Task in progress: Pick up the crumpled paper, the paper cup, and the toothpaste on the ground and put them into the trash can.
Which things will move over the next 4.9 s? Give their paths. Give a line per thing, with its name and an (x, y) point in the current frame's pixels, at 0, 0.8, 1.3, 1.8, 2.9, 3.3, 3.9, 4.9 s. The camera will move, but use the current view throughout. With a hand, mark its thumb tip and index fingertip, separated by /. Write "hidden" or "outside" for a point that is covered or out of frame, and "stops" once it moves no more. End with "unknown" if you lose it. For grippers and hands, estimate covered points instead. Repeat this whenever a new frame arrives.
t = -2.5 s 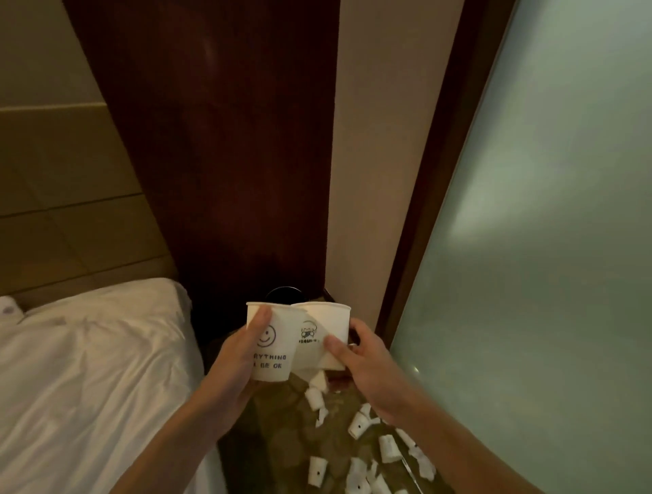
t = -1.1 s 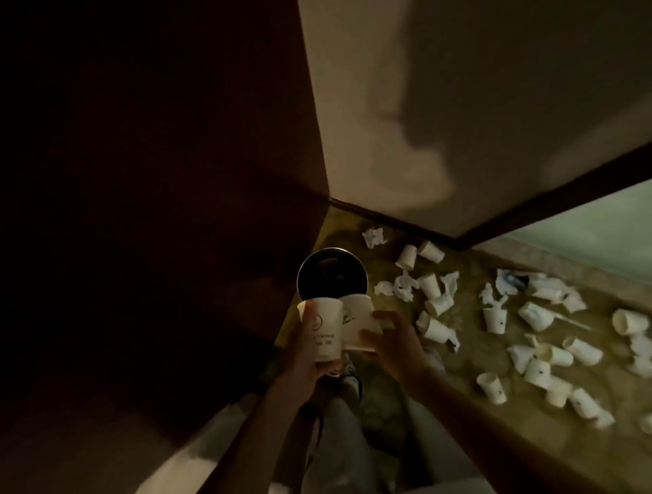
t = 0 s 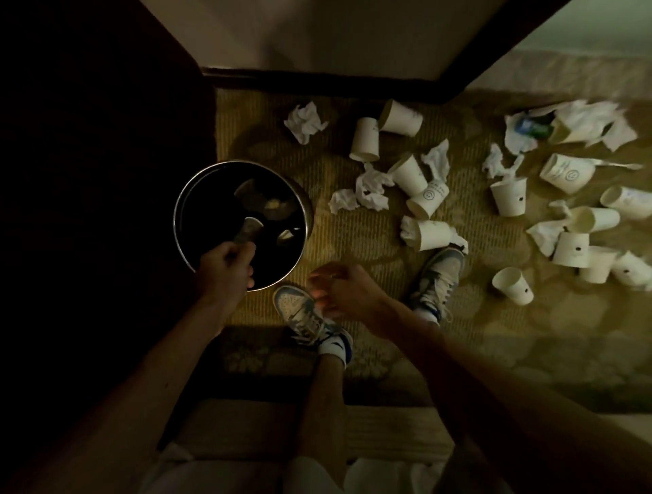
paper cup with cat doodle: (432, 234) (434, 233) (470, 219) (508, 211) (486, 204) (489, 200) (491, 188) (485, 156)
crumpled white tissue: (410, 230) (413, 228) (457, 233) (485, 201) (441, 221) (459, 196) (461, 177) (467, 155)
left hand: (251, 243)/(255, 254) (422, 230)/(417, 216) (472, 236)/(473, 234) (490, 178)/(462, 197) (458, 169)/(466, 192) (475, 151)/(477, 165) (476, 167)/(469, 178) (490, 155)/(477, 161)
right hand: (313, 280)/(310, 287) (452, 234)/(462, 226) (474, 211)/(464, 203) (519, 195)/(493, 194) (497, 188)/(455, 188) (512, 184)/(474, 188) (512, 177)/(476, 177) (522, 143)/(533, 121)

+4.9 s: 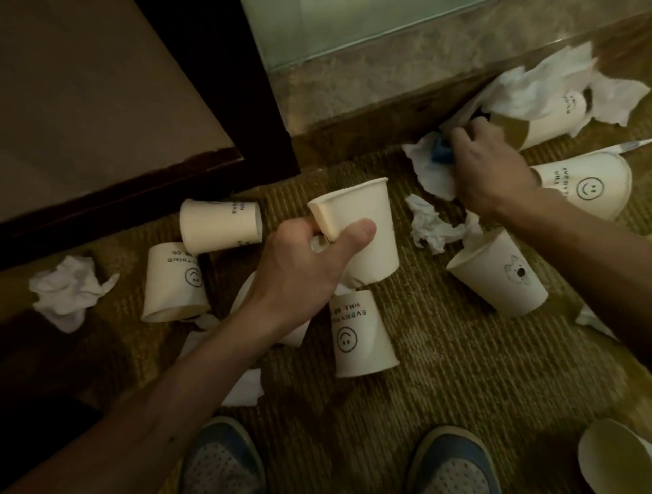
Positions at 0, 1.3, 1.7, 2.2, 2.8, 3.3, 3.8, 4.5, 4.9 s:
paper cup with cat doodle: (359, 230) hidden outside outside hidden hidden hidden hidden hidden
blue-green toothpaste tube: (444, 149) hidden outside outside outside outside hidden hidden hidden
smiley paper cup: (174, 282) (174, 282) (174, 282) (174, 282) (174, 282) (174, 282) (167, 275) (229, 260) (260, 261)
crumpled white tissue: (236, 385) (236, 385) (236, 385) (236, 385) (236, 385) (236, 385) (236, 385) (236, 385) (258, 342)

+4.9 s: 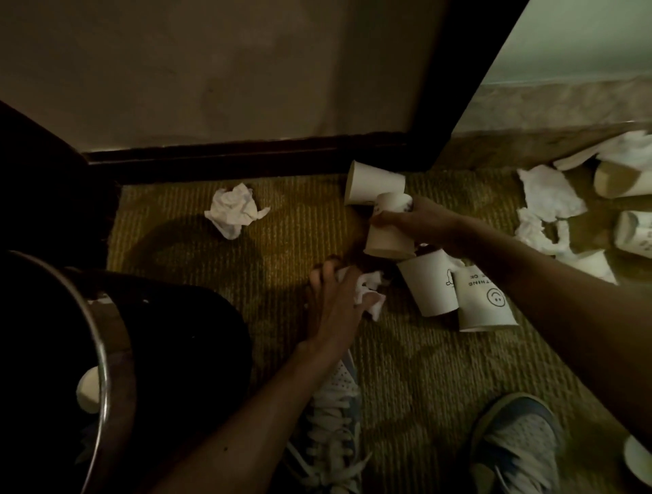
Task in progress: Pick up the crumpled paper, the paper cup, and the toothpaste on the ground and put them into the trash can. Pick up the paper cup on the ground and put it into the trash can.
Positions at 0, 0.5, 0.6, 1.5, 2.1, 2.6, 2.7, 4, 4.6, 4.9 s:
smiley paper cup: (390, 226) (486, 183) (491, 195) (499, 226) (389, 202) (420, 207) (425, 211) (391, 172) hidden hidden
crumpled white tissue: (367, 290) (388, 235) (414, 226) (458, 219) hidden hidden hidden (360, 234) hidden hidden
crumpled white tissue: (439, 233) (439, 233) (439, 233) (466, 224) hidden hidden hidden hidden hidden hidden
crumpled white tissue: (234, 210) (234, 210) (234, 210) (234, 210) (231, 201) (254, 205) (284, 209) hidden hidden hidden
left hand: (376, 291)/(360, 273) (397, 228)/(399, 212) (418, 218)/(428, 200) (461, 226)/(461, 229) (251, 188)/(238, 204) (272, 200)/(256, 215) (295, 193)/(293, 220) (391, 130)/(379, 153) unknown
right hand: (371, 217)/(386, 213) (476, 156)/(479, 174) (482, 170)/(483, 186) (500, 200)/(489, 212) (385, 178)/(379, 190) (415, 182)/(407, 193) (419, 188)/(411, 200) (398, 136)/(371, 163) unknown

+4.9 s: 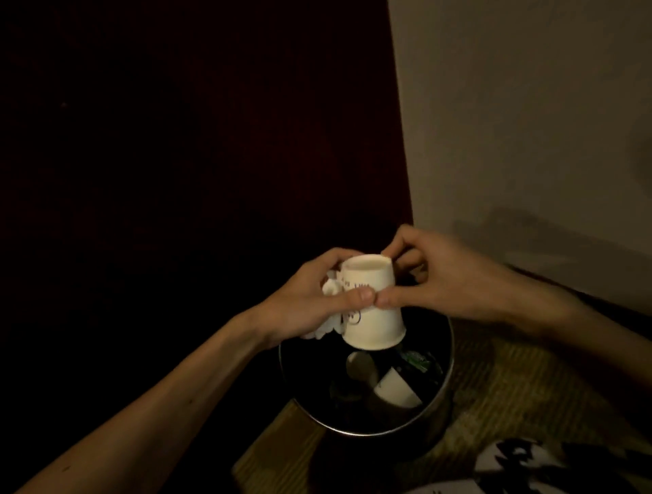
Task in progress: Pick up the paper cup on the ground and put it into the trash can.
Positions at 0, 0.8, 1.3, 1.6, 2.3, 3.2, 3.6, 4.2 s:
smiley paper cup: (370, 303) (392, 376) stops
crumpled white tissue: (328, 311) (359, 387) stops
left hand: (375, 294)/(371, 264) (389, 280)/(366, 290) outside outside outside outside outside outside
right hand: (374, 304)/(378, 263) (397, 293)/(417, 296) outside outside outside outside outside outside

